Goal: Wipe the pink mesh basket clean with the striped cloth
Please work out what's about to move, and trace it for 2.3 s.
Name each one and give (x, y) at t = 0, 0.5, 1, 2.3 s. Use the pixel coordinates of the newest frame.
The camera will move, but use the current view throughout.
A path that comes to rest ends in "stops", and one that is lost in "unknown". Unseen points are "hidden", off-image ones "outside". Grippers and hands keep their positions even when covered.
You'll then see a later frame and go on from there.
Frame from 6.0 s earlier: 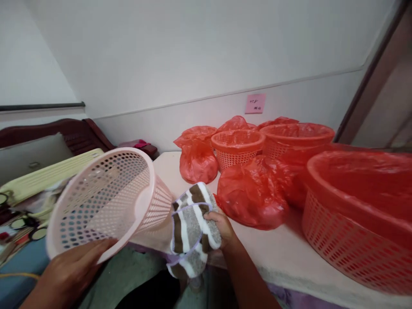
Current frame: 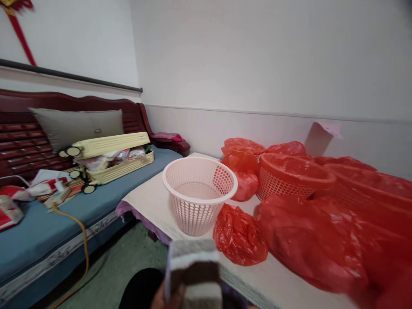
striped cloth: hidden (156, 191) (168, 202) (168, 204)
small crumpled red plastic bag: (239, 234) (239, 234) (239, 234) (238, 246)

